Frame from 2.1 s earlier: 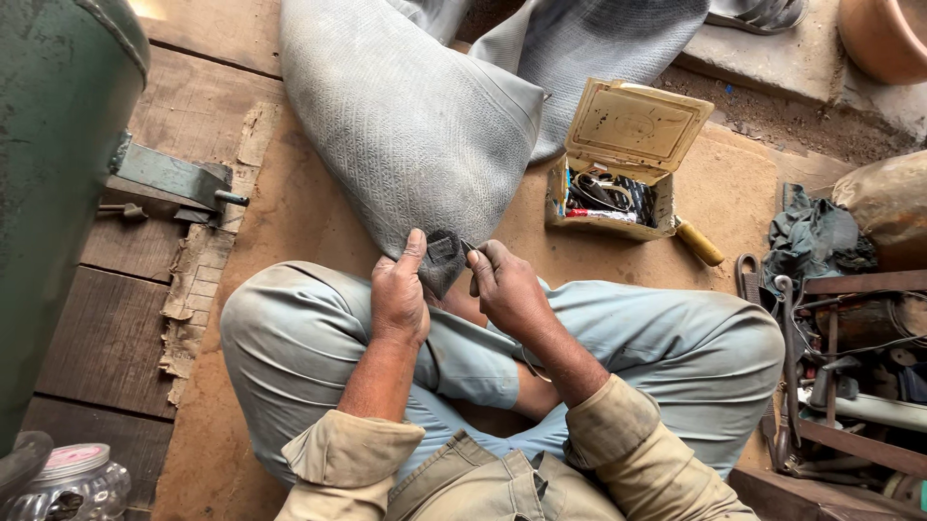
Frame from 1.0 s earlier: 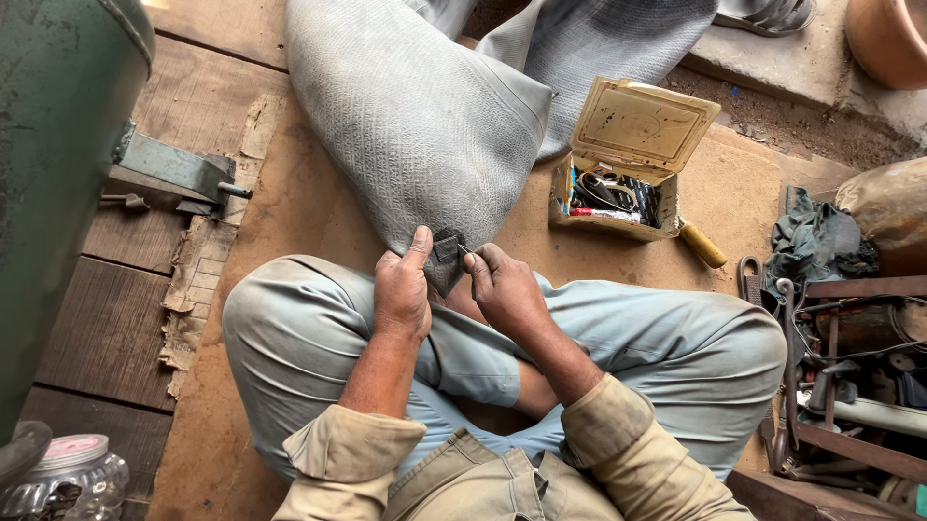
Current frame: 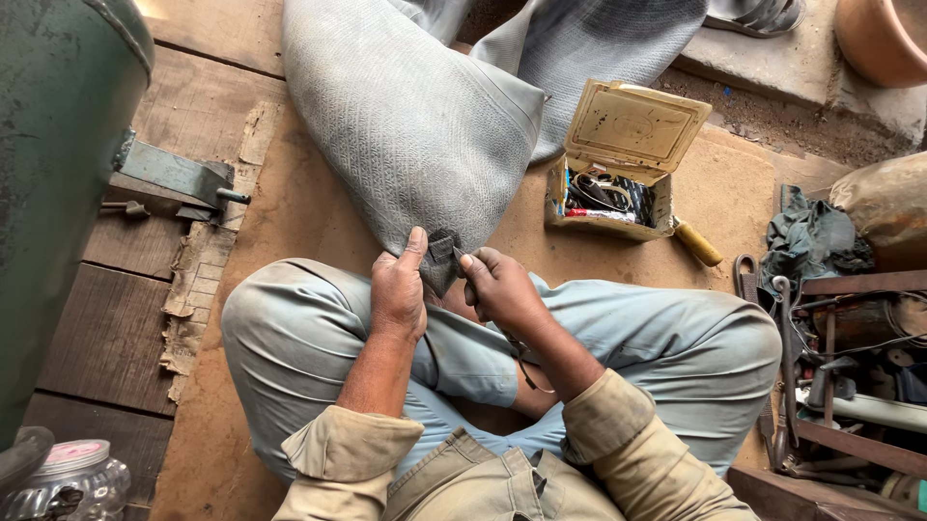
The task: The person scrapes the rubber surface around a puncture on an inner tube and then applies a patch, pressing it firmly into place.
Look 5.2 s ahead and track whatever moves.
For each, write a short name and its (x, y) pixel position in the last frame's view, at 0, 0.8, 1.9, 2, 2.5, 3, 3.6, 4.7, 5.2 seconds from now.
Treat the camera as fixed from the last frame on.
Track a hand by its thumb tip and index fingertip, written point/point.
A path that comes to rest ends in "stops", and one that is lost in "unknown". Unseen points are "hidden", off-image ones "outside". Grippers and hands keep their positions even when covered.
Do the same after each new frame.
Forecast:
metal scissors: (498, 318) (496, 322) (502, 316) (502, 312) (502, 317) (520, 299) stops

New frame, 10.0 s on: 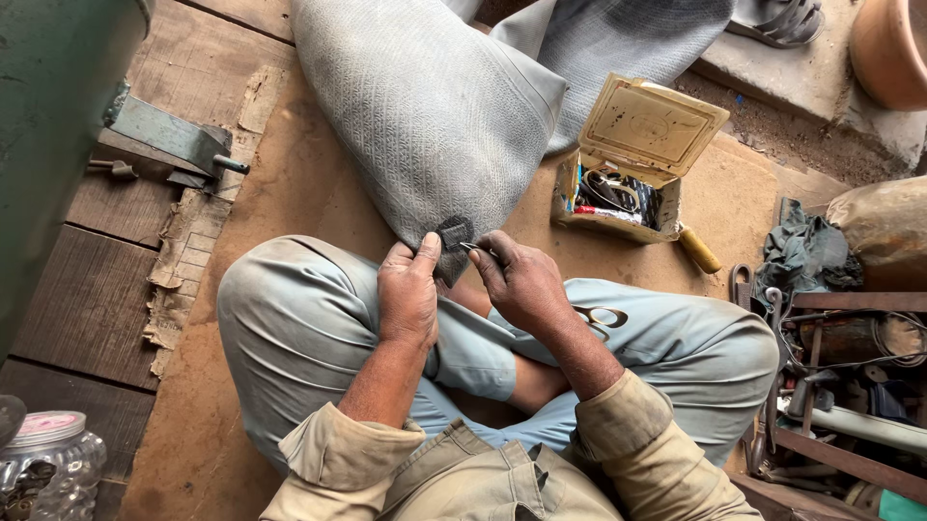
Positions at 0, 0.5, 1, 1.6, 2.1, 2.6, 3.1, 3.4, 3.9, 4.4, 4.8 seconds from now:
metal scissors: (543, 287) (536, 302) (538, 295) (536, 296) (536, 305) (535, 297) (542, 295) (537, 297) (543, 294) (538, 308) (533, 294)

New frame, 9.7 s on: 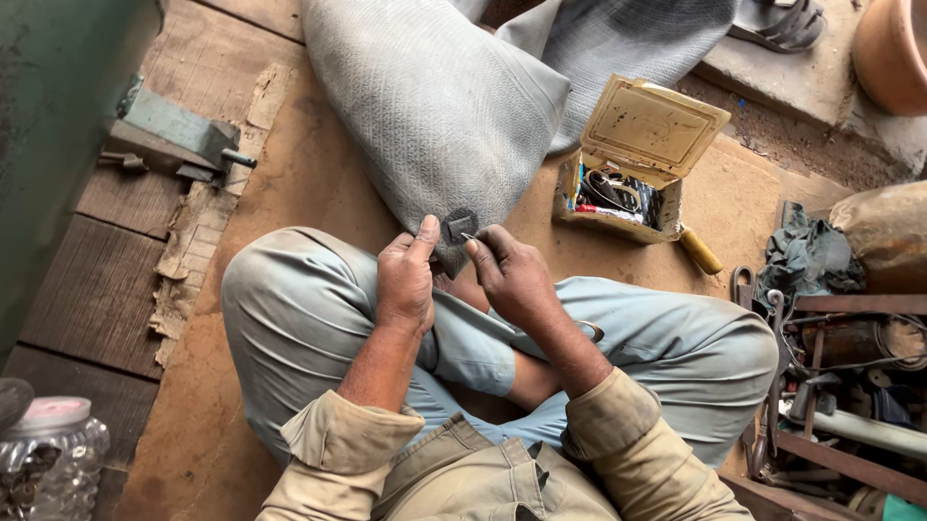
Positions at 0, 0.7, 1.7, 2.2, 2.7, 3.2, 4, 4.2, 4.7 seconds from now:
grey rubber inner tube: (445, 101) (444, 98) (516, 120) (526, 100) (545, 81) (534, 88) (524, 89) (527, 91) (543, 87)
metal scissors: (530, 288) (532, 284) (834, 319) (811, 390) stops
yellowish hinged tool box: (629, 175) (629, 175) (629, 175) (629, 175) (649, 199) (639, 211) (673, 228) stops
yellow-handled patch roller: (697, 247) (697, 247) (697, 247) (697, 247) (697, 247) (697, 247) (707, 244) (684, 246) (684, 194)
left hand: (427, 221)/(437, 241) (424, 221)/(437, 236) (417, 229)/(426, 223) (432, 224)/(428, 214) (436, 222)/(440, 215) (435, 220)/(443, 213) (417, 214)/(409, 204) (420, 214)/(417, 209) (449, 208)/(450, 205)
right hand: (471, 244)/(476, 246) (470, 240)/(476, 248) (749, 253)/(739, 239) (769, 283)/(774, 280) (682, 122)/(701, 123) (611, 246)/(630, 164) (670, 198)/(693, 190) (676, 262)/(678, 257) (645, 208)/(641, 206)

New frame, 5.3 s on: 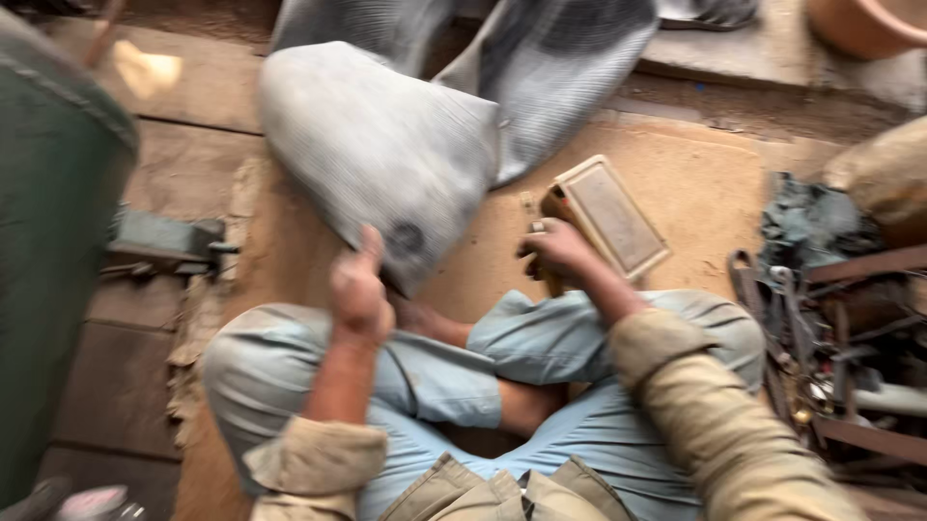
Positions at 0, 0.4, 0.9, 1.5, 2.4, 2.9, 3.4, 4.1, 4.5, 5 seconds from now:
grey rubber inner tube: (406, 130) (363, 99) (343, 105) (443, 103) (510, 138) (488, 148) (496, 138) stops
yellow-handled patch roller: (547, 260) (589, 191) (618, 172) (618, 172) (675, 150) (708, 136) (418, 197) (406, 213) (398, 212) (381, 205)
left hand: (365, 233)/(385, 225) (249, 140)/(275, 117) (152, 124)/(186, 93) (379, 196)/(407, 203) (453, 232)/(433, 239) (488, 278)/(458, 217) (482, 291)/(458, 225) (473, 291)/(469, 236) (478, 251)/(465, 233) (475, 254)/(468, 228)
right hand: (521, 245)/(524, 245) (581, 207)/(594, 204) (497, 177)/(491, 192) (539, 208)/(546, 204) (638, 196)/(661, 169) (743, 135)/(743, 141) (471, 223)/(480, 214) (467, 239)/(476, 226) (462, 236)/(467, 224) (456, 227)/(463, 217)

